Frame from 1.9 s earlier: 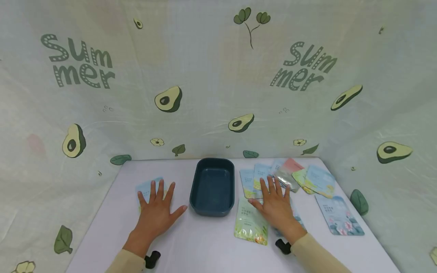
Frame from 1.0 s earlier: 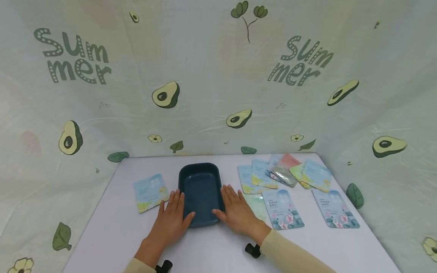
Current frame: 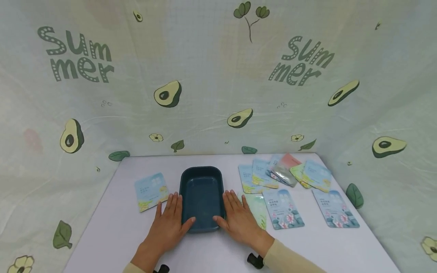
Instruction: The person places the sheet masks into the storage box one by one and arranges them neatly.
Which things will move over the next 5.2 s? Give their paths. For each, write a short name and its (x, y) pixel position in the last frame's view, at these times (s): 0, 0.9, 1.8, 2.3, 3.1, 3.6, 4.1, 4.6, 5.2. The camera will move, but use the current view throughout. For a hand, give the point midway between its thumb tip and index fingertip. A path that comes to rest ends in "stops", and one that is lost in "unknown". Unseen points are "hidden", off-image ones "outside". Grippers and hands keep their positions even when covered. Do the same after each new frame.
blue sheet mask with pink flowers: (283, 209) (283, 209) (282, 208) (284, 209) (283, 205) (284, 198) (283, 192) (282, 190) (271, 176)

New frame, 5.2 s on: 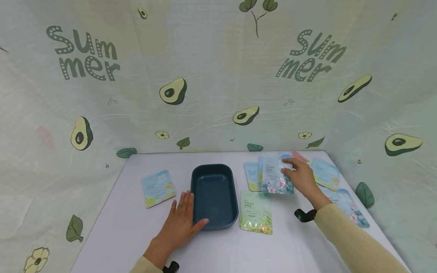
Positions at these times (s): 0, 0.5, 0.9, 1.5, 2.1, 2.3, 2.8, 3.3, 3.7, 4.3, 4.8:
blue sheet mask with pink flowers: (278, 174) (237, 171) (214, 183) (207, 189) (209, 189) (210, 191) (214, 195) stops
green sheet mask: (256, 212) (256, 212) (256, 212) (256, 212) (256, 212) (256, 212) (256, 212) (259, 211) (269, 211) (274, 212) (274, 212)
right hand: (286, 166) (243, 162) (218, 174) (213, 180) (215, 181) (216, 178) (248, 188) (259, 219) (271, 218) (278, 206) (277, 209)

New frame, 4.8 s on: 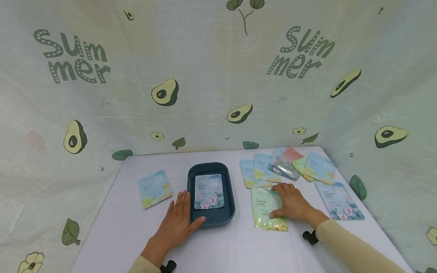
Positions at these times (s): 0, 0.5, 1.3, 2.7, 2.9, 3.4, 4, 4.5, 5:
green sheet mask: (269, 209) (266, 210) (276, 198) (249, 176) (235, 175) (208, 182) (205, 186) (206, 188) (208, 191)
right hand: (273, 206) (271, 199) (280, 191) (255, 172) (240, 170) (212, 177) (209, 182) (212, 180) (244, 170)

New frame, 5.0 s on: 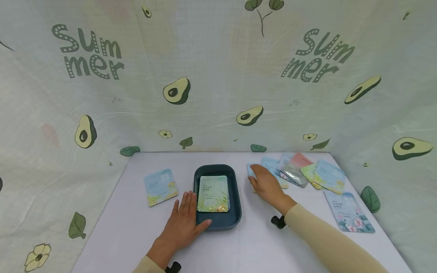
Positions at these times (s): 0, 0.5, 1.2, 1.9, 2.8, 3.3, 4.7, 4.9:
light blue and yellow sheet mask: (274, 172) (274, 172) (275, 174) (271, 193) (273, 200) (273, 197) (276, 190) (274, 184)
light blue and yellow sheet mask: (257, 176) (257, 176) (257, 176) (255, 190) (257, 195) stops
right hand: (252, 173) (276, 183) (269, 189) (268, 218) (277, 196) (280, 194) (282, 178) (282, 173)

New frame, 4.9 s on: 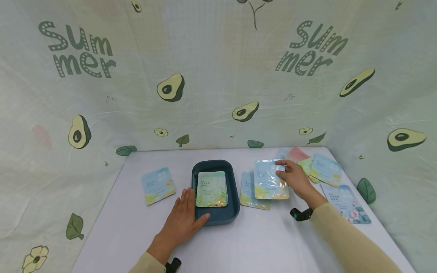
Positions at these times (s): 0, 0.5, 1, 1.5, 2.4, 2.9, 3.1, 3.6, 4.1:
light blue and yellow sheet mask: (271, 179) (248, 171) (217, 179) (210, 185) (211, 190) stops
right hand: (279, 169) (256, 160) (224, 168) (216, 173) (230, 170) (252, 196) (255, 197) (257, 184) (259, 186)

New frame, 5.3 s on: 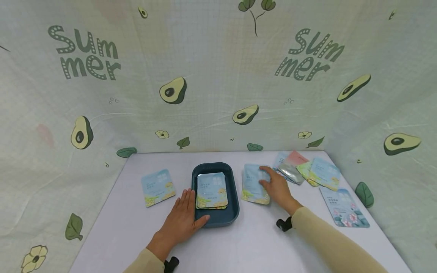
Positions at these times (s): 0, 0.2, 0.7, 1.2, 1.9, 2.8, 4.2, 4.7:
light blue and yellow sheet mask: (256, 184) (256, 185) (257, 182) (254, 173) (214, 181) (211, 190) stops
pink and silver sheet mask: (292, 168) (292, 168) (292, 168) (292, 168) (292, 168) (292, 168) (284, 166) (264, 181)
right hand: (262, 176) (263, 179) (267, 175) (262, 165) (220, 171) (219, 172) (274, 178) (257, 200)

